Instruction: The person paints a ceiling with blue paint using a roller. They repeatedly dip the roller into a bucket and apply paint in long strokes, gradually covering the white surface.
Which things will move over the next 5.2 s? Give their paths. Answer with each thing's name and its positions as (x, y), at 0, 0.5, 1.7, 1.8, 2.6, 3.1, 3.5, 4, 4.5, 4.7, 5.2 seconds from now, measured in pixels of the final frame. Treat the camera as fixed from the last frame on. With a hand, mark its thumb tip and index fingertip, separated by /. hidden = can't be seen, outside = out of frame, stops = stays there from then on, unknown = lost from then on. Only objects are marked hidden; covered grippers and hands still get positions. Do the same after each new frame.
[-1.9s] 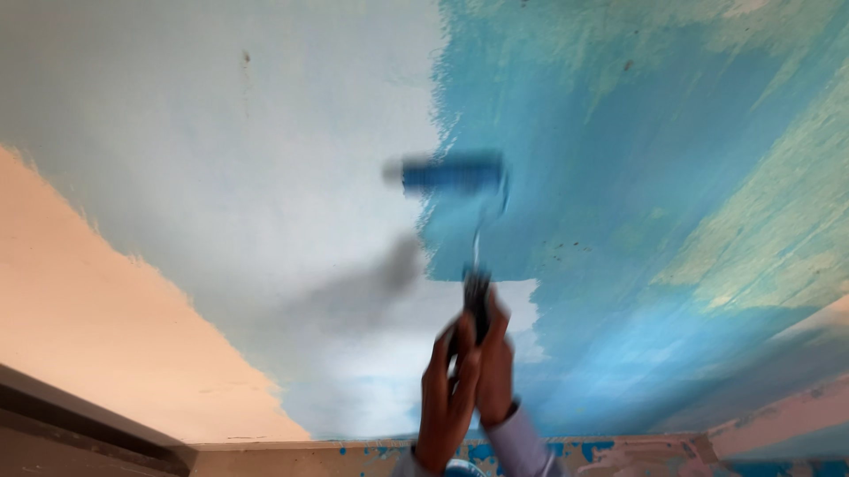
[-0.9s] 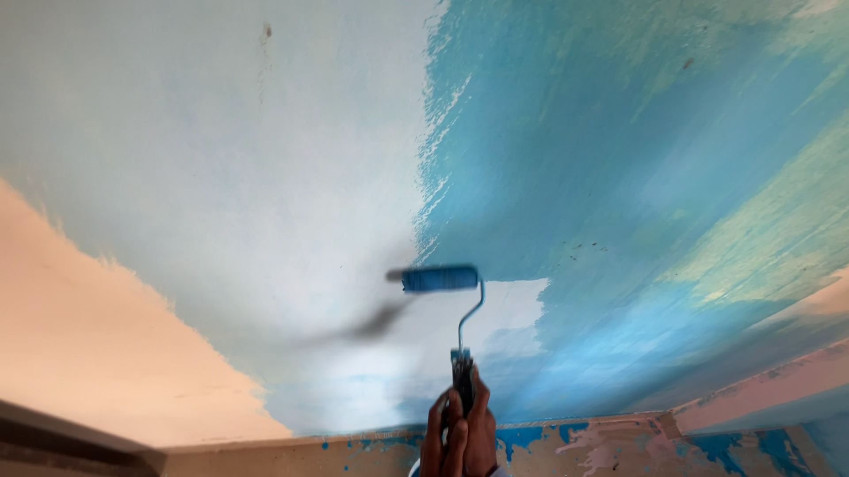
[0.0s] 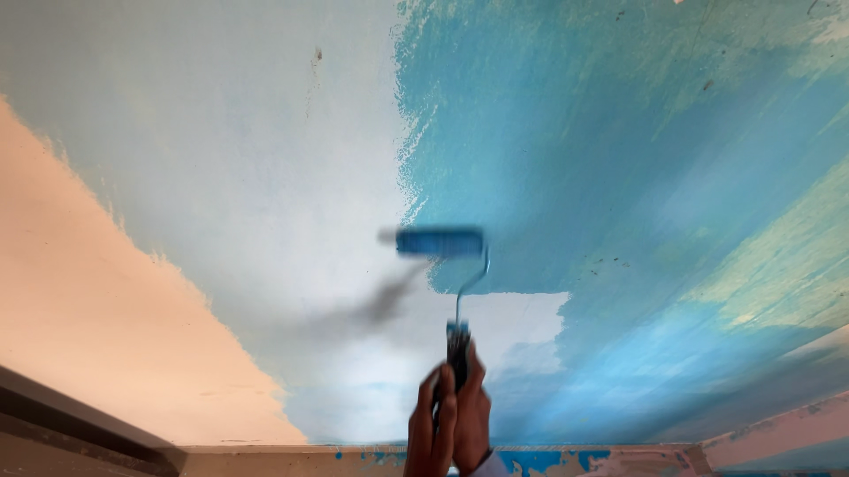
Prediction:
blue paint roller with black handle: (458, 329) (452, 298) (464, 332) (469, 313) (417, 365) (374, 238) (347, 260) (357, 353) (306, 173) (313, 258) (331, 353)
left hand: (450, 386)/(449, 354) (452, 373)/(439, 332) (455, 386)/(452, 357) (458, 372)/(456, 341) (404, 405)/(409, 384) (362, 330)/(350, 287) (324, 344)/(316, 302) (332, 401)/(346, 376) (236, 289)/(255, 236) (253, 337)/(280, 295) (308, 404)/(322, 376)
right hand: (446, 372)/(474, 344) (437, 346)/(470, 316) (451, 360)/(482, 338) (452, 343)/(486, 319) (406, 395)/(435, 367) (368, 298)/(409, 261) (340, 311)/(382, 277) (344, 389)/(373, 363) (312, 250)/(360, 228) (309, 307)/(354, 279) (318, 395)/(350, 366)

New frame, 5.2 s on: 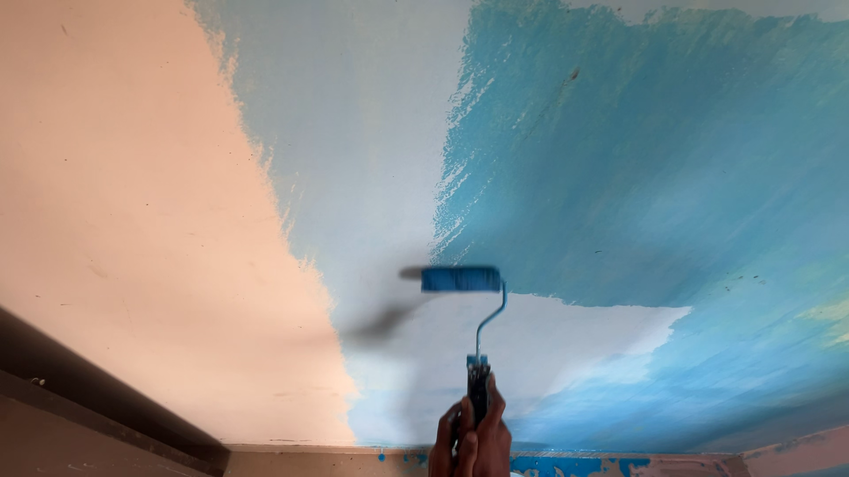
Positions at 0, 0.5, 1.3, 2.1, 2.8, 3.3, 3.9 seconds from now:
blue paint roller with black handle: (478, 362) (484, 168) (442, 338) (418, 307) (486, 240) (456, 314) (449, 317)
left hand: (474, 413)/(467, 384) (455, 278)/(452, 231) (427, 384)/(429, 360) (399, 371)/(404, 340) (467, 318)/(465, 283) (443, 368)/(443, 343) (437, 371)/(435, 350)
right hand: (470, 404)/(492, 375) (462, 247)/(504, 218) (426, 384)/(455, 356) (410, 351)/(447, 323) (466, 293)/(503, 267) (437, 356)/(471, 327) (437, 360)/(465, 327)

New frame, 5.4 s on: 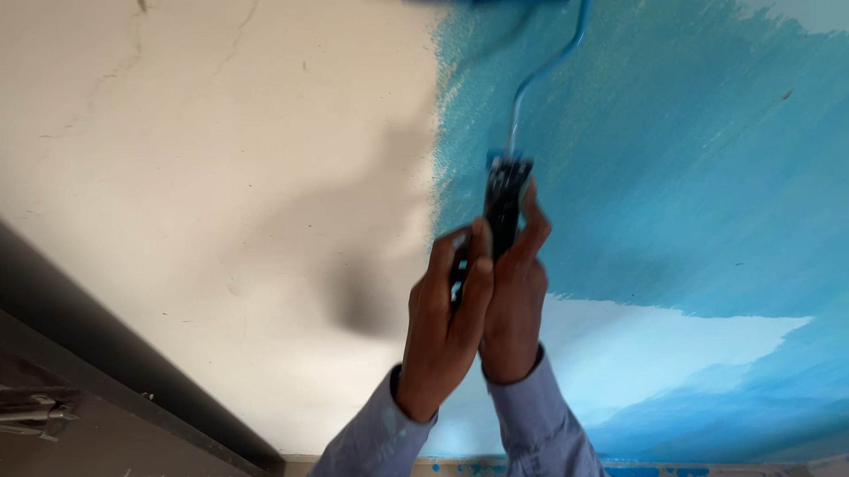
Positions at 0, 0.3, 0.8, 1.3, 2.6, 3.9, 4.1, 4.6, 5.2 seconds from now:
blue paint roller with black handle: (509, 168) (491, 265) (474, 372) (472, 372) (489, 417) (453, 374) (453, 421) (488, 382) (473, 439)
left hand: (478, 269)/(481, 239) (469, 332)/(470, 301) (476, 412)/(474, 384) (470, 408)/(471, 392) (498, 440)/(496, 432) (437, 428)/(443, 411) (459, 458)/(462, 453) (483, 445)/(483, 429) (486, 470)/(485, 462)
right hand: (484, 255)/(529, 223) (464, 314)/(510, 282) (458, 394)/(489, 369) (453, 379)/(485, 351) (478, 405)/(489, 409) (436, 406)/(455, 404) (427, 433)/(449, 431) (467, 422)/(481, 414) (453, 428)/(474, 432)

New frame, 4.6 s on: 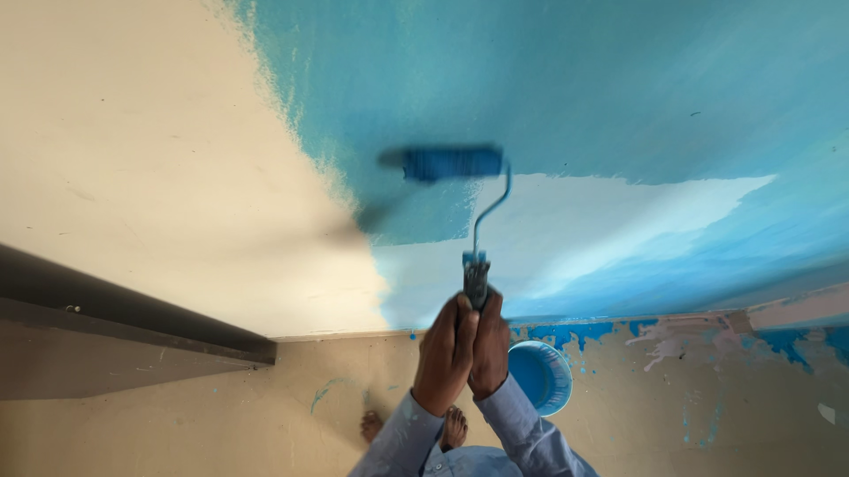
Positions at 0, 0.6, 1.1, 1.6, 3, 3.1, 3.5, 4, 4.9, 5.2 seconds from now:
blue paint roller with black handle: (475, 260) (465, 306) (500, 265) (503, 295) (550, 293) (545, 305) (621, 257) (602, 290) (621, 288) (650, 261)
left hand: (472, 310)/(472, 297) (477, 327)/(477, 322) (497, 307)/(497, 294) (510, 324)/(509, 319) (557, 321)/(552, 322) (553, 328)/(547, 330) (623, 297)/(613, 291) (611, 306)/(602, 307) (629, 302)/(620, 303) (657, 289)/(644, 284)
right hand: (457, 293)/(469, 286) (447, 299)/(465, 300) (468, 276)/(482, 278) (488, 292)/(503, 295) (539, 293)/(553, 293) (538, 294)/(555, 293) (605, 267)/(609, 267) (599, 274)/(613, 273) (618, 274)/(630, 277) (647, 268)/(651, 262)

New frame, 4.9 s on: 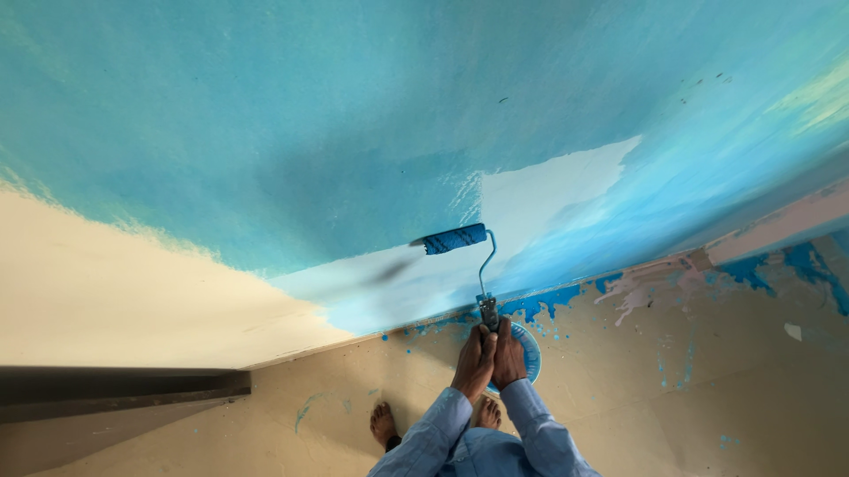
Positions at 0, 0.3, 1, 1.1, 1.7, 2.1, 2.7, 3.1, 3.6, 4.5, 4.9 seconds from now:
blue paint roller with black handle: (486, 301) (506, 267) (517, 287) (528, 272) (530, 295) (580, 243) (580, 265) (589, 257) (606, 256) (641, 229) (639, 258)
left hand: (501, 313)/(501, 312) (519, 299)/(513, 290) (534, 304)/(528, 298) (542, 297)/(536, 284) (550, 307)/(544, 312) (593, 284)/(584, 270) (597, 290)/(587, 285) (605, 283)/(597, 279) (620, 285)/(612, 283) (658, 263)/(643, 254) (656, 268)/(639, 270)
right hand: (466, 291)/(488, 289) (489, 282)/(505, 268) (504, 281)/(519, 270) (509, 276)/(529, 267) (514, 286)/(537, 271) (557, 270)/(570, 264) (572, 272)/(585, 266) (574, 269)/(590, 260) (593, 267)/(608, 255) (626, 249)/(638, 238) (632, 255)/(645, 248)

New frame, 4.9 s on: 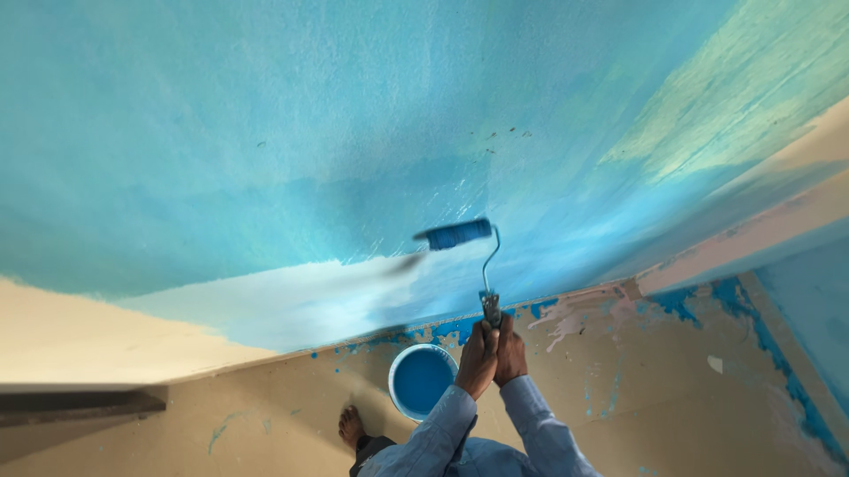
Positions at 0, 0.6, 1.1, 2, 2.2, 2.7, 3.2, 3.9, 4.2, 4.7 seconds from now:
blue paint roller with black handle: (488, 297) (501, 264) (475, 309) (465, 312) (470, 291) (456, 320) (464, 306) (444, 314) (465, 308) (453, 310)
left hand: (505, 308)/(499, 307) (508, 300)/(508, 296) (492, 322)/(488, 327) (480, 325)/(477, 330) (480, 324)/(478, 315) (468, 331)/(469, 335) (485, 353)/(475, 341) (467, 324)/(472, 334) (489, 361)/(494, 345) (480, 322)/(480, 332)
right hand: (471, 296)/(489, 288) (480, 294)/(492, 286) (461, 317)/(481, 303) (441, 341)/(455, 308) (457, 314)/(472, 301) (430, 345)/(445, 317) (444, 336)/(459, 320) (430, 321)/(444, 337) (454, 322)/(460, 332) (451, 313)/(455, 335)

